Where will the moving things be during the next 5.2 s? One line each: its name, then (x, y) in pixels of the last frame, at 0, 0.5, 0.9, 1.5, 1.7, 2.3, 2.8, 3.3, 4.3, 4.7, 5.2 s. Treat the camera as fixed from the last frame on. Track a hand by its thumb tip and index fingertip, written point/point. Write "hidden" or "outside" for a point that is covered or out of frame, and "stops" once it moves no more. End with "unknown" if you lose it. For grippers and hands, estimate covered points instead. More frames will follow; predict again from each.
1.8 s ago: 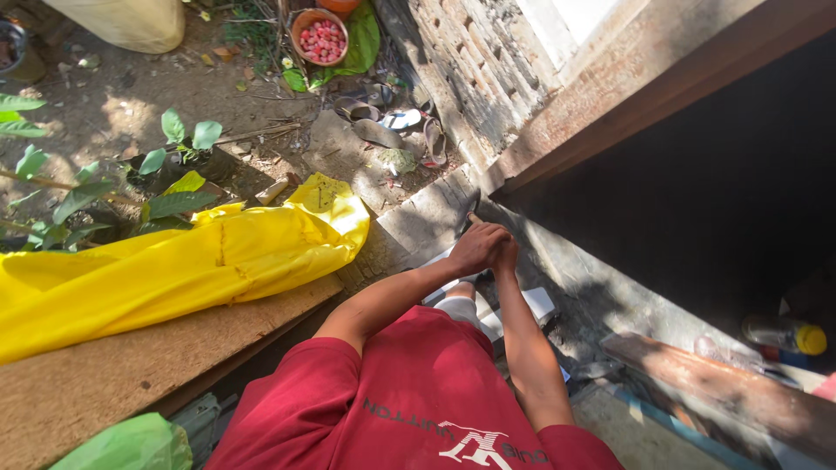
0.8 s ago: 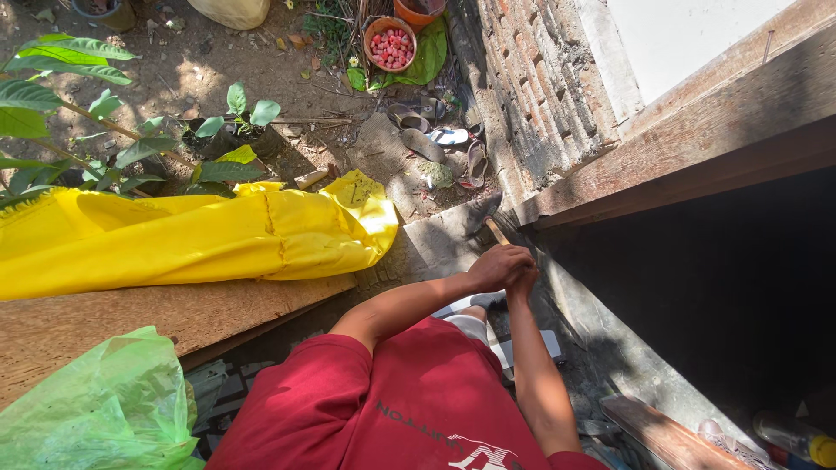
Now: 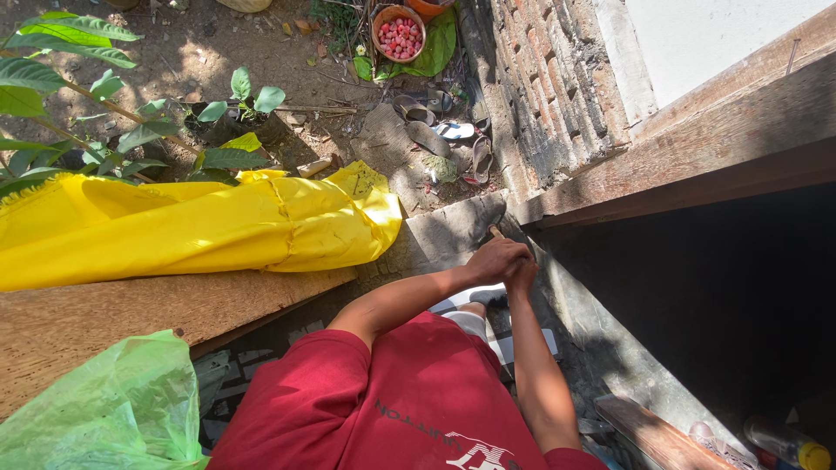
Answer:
wooden-handled broom with dark bristles: (495, 231) (487, 223) (518, 232) (547, 250) (552, 244) (611, 274) (601, 269) (543, 257) (516, 230) (505, 219) (487, 260)
left hand: (525, 265)/(528, 260) (530, 267)/(533, 260) (529, 271)/(532, 264) (544, 286)/(546, 280) (549, 290)/(550, 286) (582, 311)/(587, 307) (586, 311)/(588, 306) (572, 292)/(578, 284) (539, 255)/(545, 250) (553, 265)/(556, 259) (547, 263)/(551, 258)
right hand: (501, 250)/(510, 247) (507, 247)/(511, 244) (522, 254)/(521, 248) (532, 268)/(536, 264) (536, 272)/(540, 268) (575, 297)/(578, 290) (574, 298)/(576, 293) (556, 274)/(559, 270) (515, 245)/(526, 241) (535, 242)/(529, 237) (519, 250)/(531, 245)

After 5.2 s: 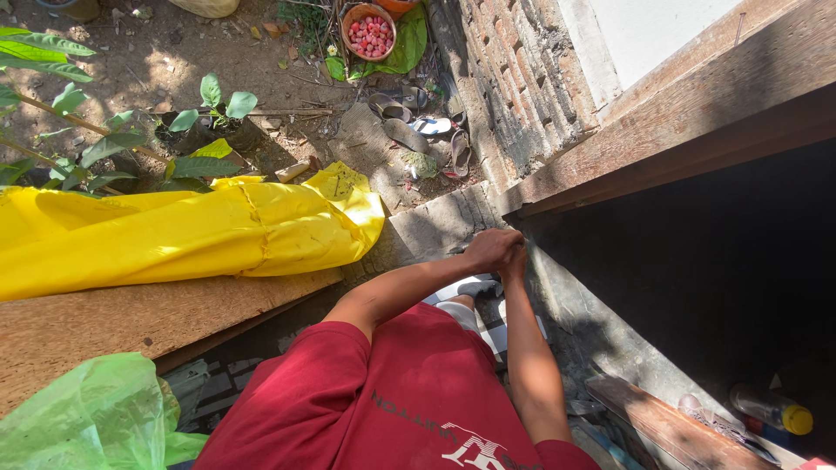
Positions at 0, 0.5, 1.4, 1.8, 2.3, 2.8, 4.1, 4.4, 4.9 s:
wooden-handled broom with dark bristles: (460, 249) (498, 207) (476, 230) (471, 203) (506, 224) (512, 223) (499, 209) (520, 232) (514, 214)
left hand: (517, 248)/(521, 242) (528, 256)/(531, 250) (518, 243)/(520, 237) (518, 248)/(523, 242) (528, 259)/(530, 254) (535, 258)/(538, 252) (555, 261)/(556, 256) (548, 259)/(550, 255) (562, 270)/(564, 264)
right hand: (490, 237)/(502, 231) (518, 230)/(508, 226) (490, 235)/(500, 225) (490, 237)/(497, 226) (507, 242)/(508, 243) (514, 246)/(514, 242) (535, 245)/(527, 242) (528, 251)/(527, 248) (542, 255)/(536, 250)

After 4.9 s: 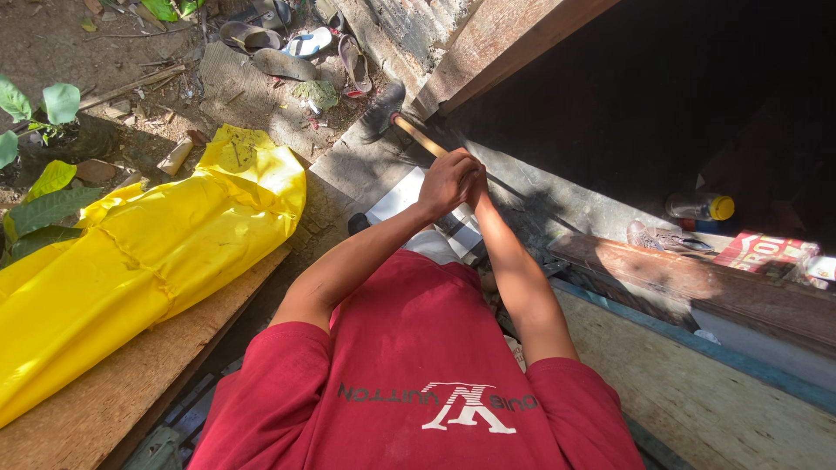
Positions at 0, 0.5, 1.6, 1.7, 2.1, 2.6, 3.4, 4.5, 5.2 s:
wooden-handled broom with dark bristles: (411, 131) (426, 153) (444, 153) (446, 159) (412, 138) (427, 148) hidden (426, 123) (442, 127)
left hand: (476, 174)/(476, 167) (480, 181)/(481, 174) (486, 177)/(484, 171) (478, 175)/(478, 167) (471, 177)/(469, 170) (470, 170)/(468, 164) (467, 176)/(464, 175) (464, 187)/(465, 177) (460, 170)/(462, 164)
right hand: (457, 161)/(450, 158) (461, 169)/(455, 167) (463, 171)/(465, 164) (461, 168)/(457, 164) (445, 170)/(444, 164) (448, 163)/(447, 159) (463, 159)/(459, 169) (456, 155)/(448, 157) (446, 146)/(441, 148)

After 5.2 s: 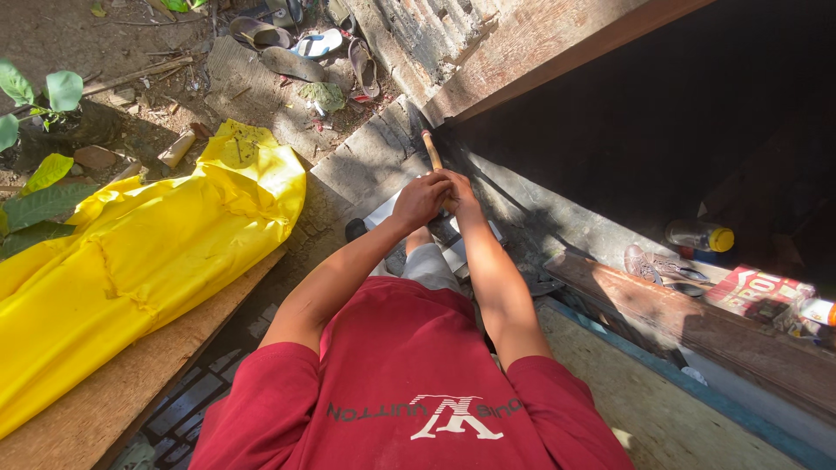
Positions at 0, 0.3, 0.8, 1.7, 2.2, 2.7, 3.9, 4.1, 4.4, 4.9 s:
wooden-handled broom with dark bristles: (431, 148) (423, 137) (419, 142) (413, 133) (402, 123) (402, 120) (417, 173) (391, 162) (388, 142) (363, 154)
left hand: (447, 193)/(449, 187) (458, 197)/(463, 189) (450, 196)/(453, 187) (436, 198)/(437, 193) (429, 199)/(431, 192) (420, 193)/(420, 187) (436, 199)/(445, 178) (438, 201)/(448, 186) (444, 198)/(451, 183) (441, 202)/(446, 191)
right hand: (436, 165)/(430, 167) (446, 166)/(442, 167) (435, 164)/(431, 166) (421, 171)/(420, 167) (409, 167)/(407, 162) (403, 163)/(401, 160) (418, 183)/(421, 176) (412, 181)/(412, 176) (419, 171)/(415, 168) (414, 178)/(407, 177)

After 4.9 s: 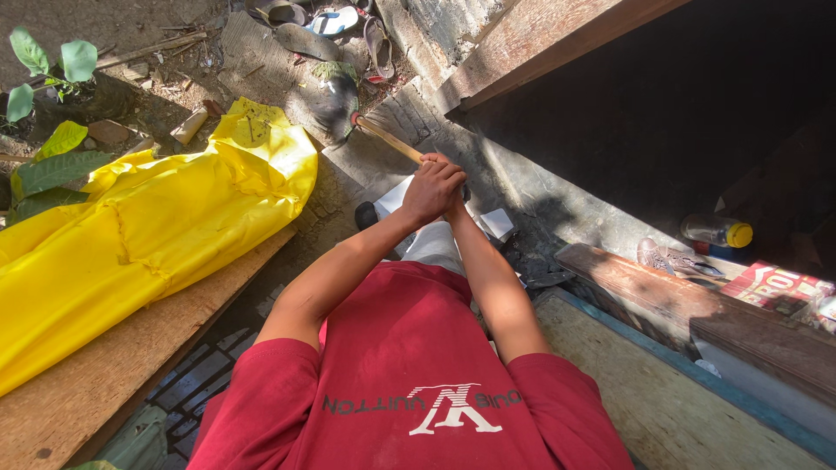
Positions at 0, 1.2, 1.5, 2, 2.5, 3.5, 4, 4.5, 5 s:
wooden-handled broom with dark bristles: (380, 133) (373, 152) (370, 129) (346, 149) (348, 154) (381, 145) (406, 151) (390, 174) (393, 216)
left hand: (457, 186)/(463, 175) (435, 171)/(435, 163) (438, 163)/(437, 157) (416, 165)/(415, 161) (424, 161)/(423, 157) (438, 181)/(443, 169) (429, 188)/(435, 172) (433, 219)/(436, 213) (445, 277)/(445, 270)
right hand: (431, 161)/(423, 160) (405, 161)/(400, 162) (408, 151)/(402, 153) (389, 156)/(381, 155) (398, 158)/(389, 159) (408, 165)/(404, 167) (410, 171)/(409, 168) (413, 200)/(417, 196) (421, 248)/(418, 246)

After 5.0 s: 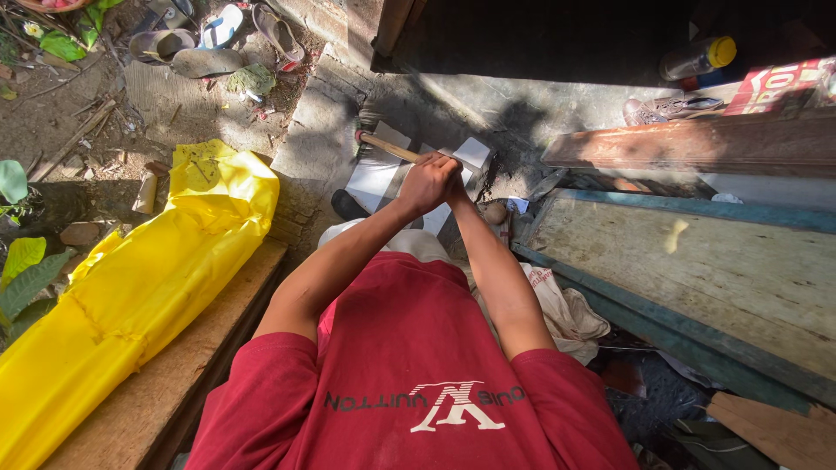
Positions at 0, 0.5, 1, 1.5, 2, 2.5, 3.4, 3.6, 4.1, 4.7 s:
wooden-handled broom with dark bristles: (381, 144) (489, 199) (482, 225) (494, 243) (509, 232) (456, 225) (461, 224) (489, 232) (461, 231) (438, 260)
left hand: (457, 174)/(454, 167) (516, 237)/(517, 230) (557, 276)/(561, 265) (547, 276)/(550, 267) (550, 274)/(553, 262) (530, 266)/(532, 256) (522, 264)/(523, 257) (519, 262)/(519, 256) (521, 270)/(522, 263) (512, 288)/(512, 282)
right hand: (425, 166)/(421, 165) (486, 211)/(478, 215) (510, 243)/(503, 244) (518, 243)/(502, 246) (500, 245)/(501, 243) (488, 245)/(478, 244) (485, 244)/(480, 244) (483, 246)/(483, 247) (476, 251)/(473, 252) (479, 261)/(465, 264)

